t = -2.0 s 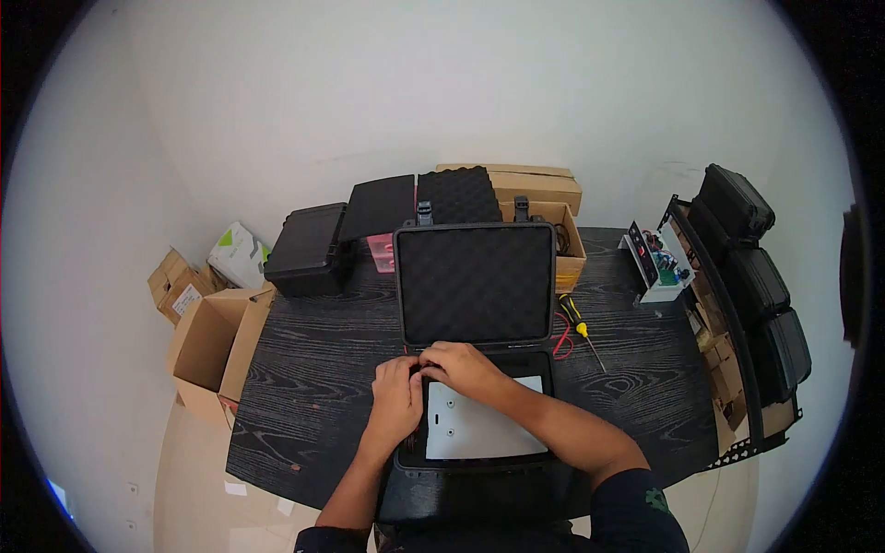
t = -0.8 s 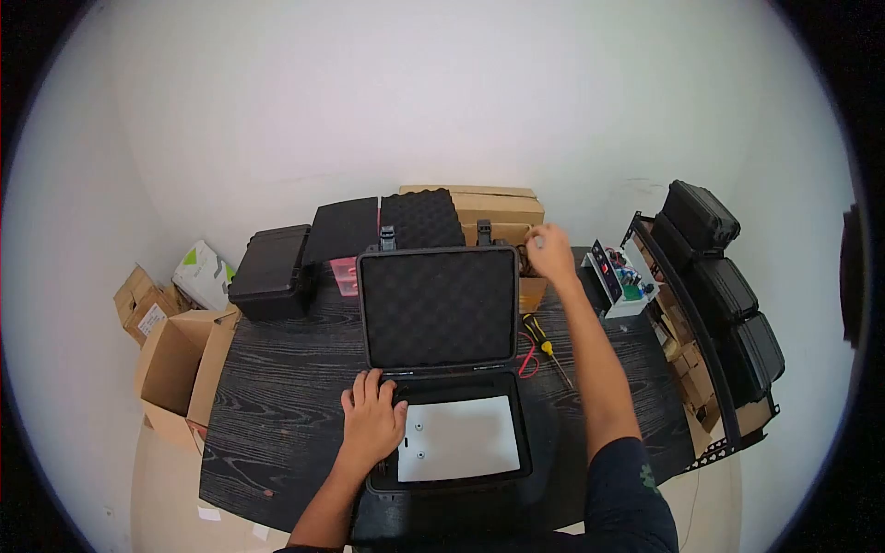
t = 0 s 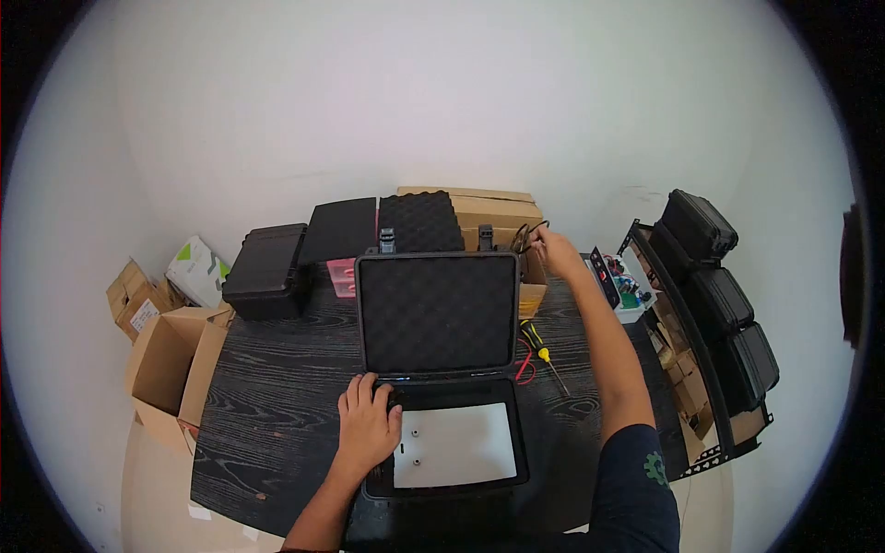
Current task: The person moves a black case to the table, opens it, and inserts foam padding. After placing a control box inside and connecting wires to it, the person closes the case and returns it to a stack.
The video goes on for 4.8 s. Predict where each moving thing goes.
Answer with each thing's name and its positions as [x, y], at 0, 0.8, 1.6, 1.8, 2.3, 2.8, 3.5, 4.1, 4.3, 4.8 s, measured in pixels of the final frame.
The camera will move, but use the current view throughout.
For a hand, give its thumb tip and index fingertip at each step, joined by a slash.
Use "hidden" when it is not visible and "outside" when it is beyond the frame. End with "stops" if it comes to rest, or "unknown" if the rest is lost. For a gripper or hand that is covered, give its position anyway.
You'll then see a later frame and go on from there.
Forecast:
black cable with metal connector and red and blue wires: [526, 236] [536, 240] [520, 236] [563, 223] [491, 359] [468, 447] [437, 401] [444, 402] stops
left hand: [397, 411]/[386, 387] [383, 407]/[382, 386] [385, 407]/[385, 394] [388, 408]/[384, 394] [432, 404]/[415, 355] [445, 446]/[453, 426] [418, 398]/[422, 387] [416, 407]/[412, 397] [414, 405]/[410, 395] [404, 403]/[410, 395]
right hand: [535, 244]/[538, 239] [539, 240]/[541, 231] [536, 235]/[532, 234] [588, 232]/[583, 223] [549, 356]/[537, 346] [484, 461]/[461, 433] [452, 397]/[449, 381] [479, 397]/[480, 385] [488, 395]/[484, 385] [480, 396]/[479, 389]

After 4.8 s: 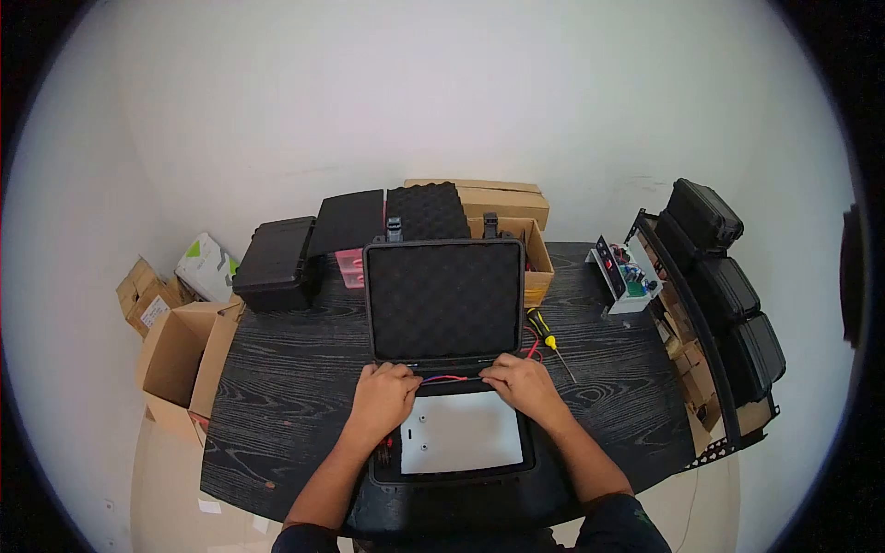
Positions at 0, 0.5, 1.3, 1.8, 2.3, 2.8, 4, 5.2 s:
black cable with metal connector and red wires: hidden hidden hidden [556, 254] [543, 318] [485, 426] [453, 379] [455, 380]
left hand: [412, 389]/[418, 381] [423, 401]/[428, 390] [428, 403]/[423, 393] [425, 403]/[425, 390] [441, 394]/[440, 358] [457, 418]/[475, 401] [419, 389]/[426, 379] [425, 415]/[414, 384]
right hand: [487, 381]/[486, 375] [530, 294]/[530, 296] [506, 248]/[506, 245] [589, 254]/[579, 243] [589, 328]/[581, 311] [495, 448]/[477, 394] [486, 382]/[488, 370] [515, 317]/[530, 276]

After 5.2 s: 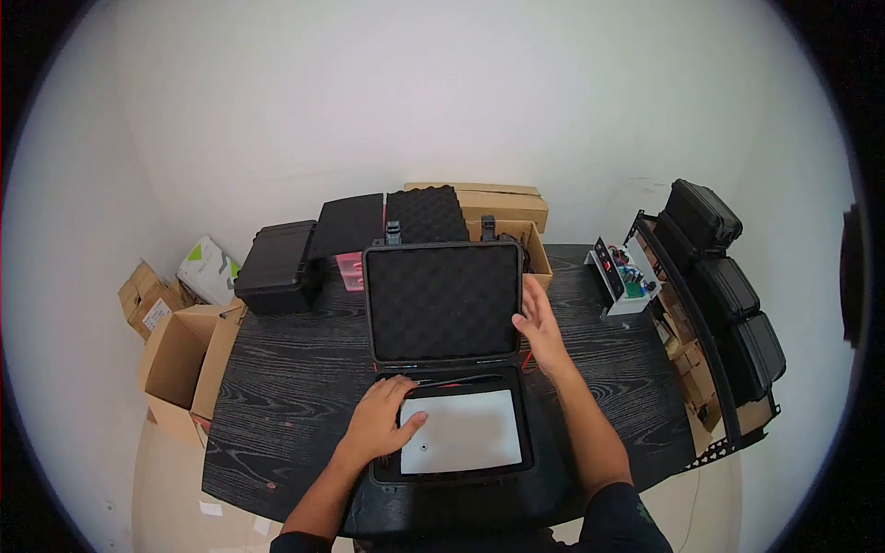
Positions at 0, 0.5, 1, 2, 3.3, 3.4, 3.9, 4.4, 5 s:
black hard carrying case: [447, 365] [453, 409] [448, 424] [449, 423] [451, 422] [452, 424] [446, 426] [444, 428] [454, 430]
left hand: [425, 415]/[413, 385] [364, 459]/[352, 401] [403, 508]/[375, 440] [405, 494]/[402, 466] [353, 462]/[364, 419] [361, 452]/[372, 425] [356, 431]/[382, 435] [347, 424]/[382, 427] [374, 428]/[373, 436]
right hand: [513, 318]/[528, 278] [527, 405]/[535, 351] [526, 487]/[504, 448] [500, 491]/[509, 449] [527, 481]/[536, 410] [542, 467]/[533, 410] [543, 456]/[526, 408] [521, 458]/[523, 411] [530, 459]/[529, 422]

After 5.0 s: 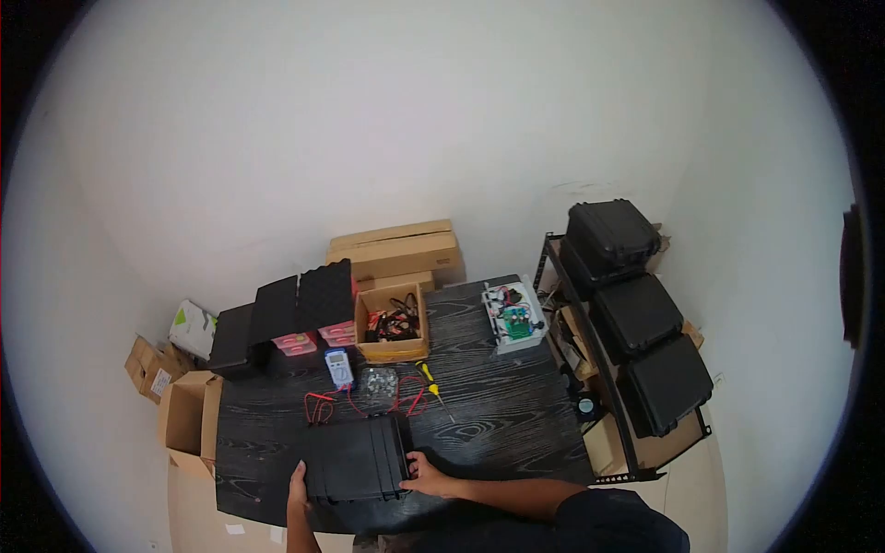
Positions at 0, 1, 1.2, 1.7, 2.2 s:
black hard carrying case: [357, 459] [678, 387] [691, 381] [694, 368] [693, 352]
left hand: [301, 461]/[310, 463] [657, 421]/[627, 384] [676, 413]/[644, 374] [682, 407]/[662, 356] [680, 400]/[686, 359]
right hand: [396, 484]/[407, 455] [722, 393]/[721, 376] [735, 379]/[726, 371] [742, 357]/[738, 354] [714, 366]/[731, 353]

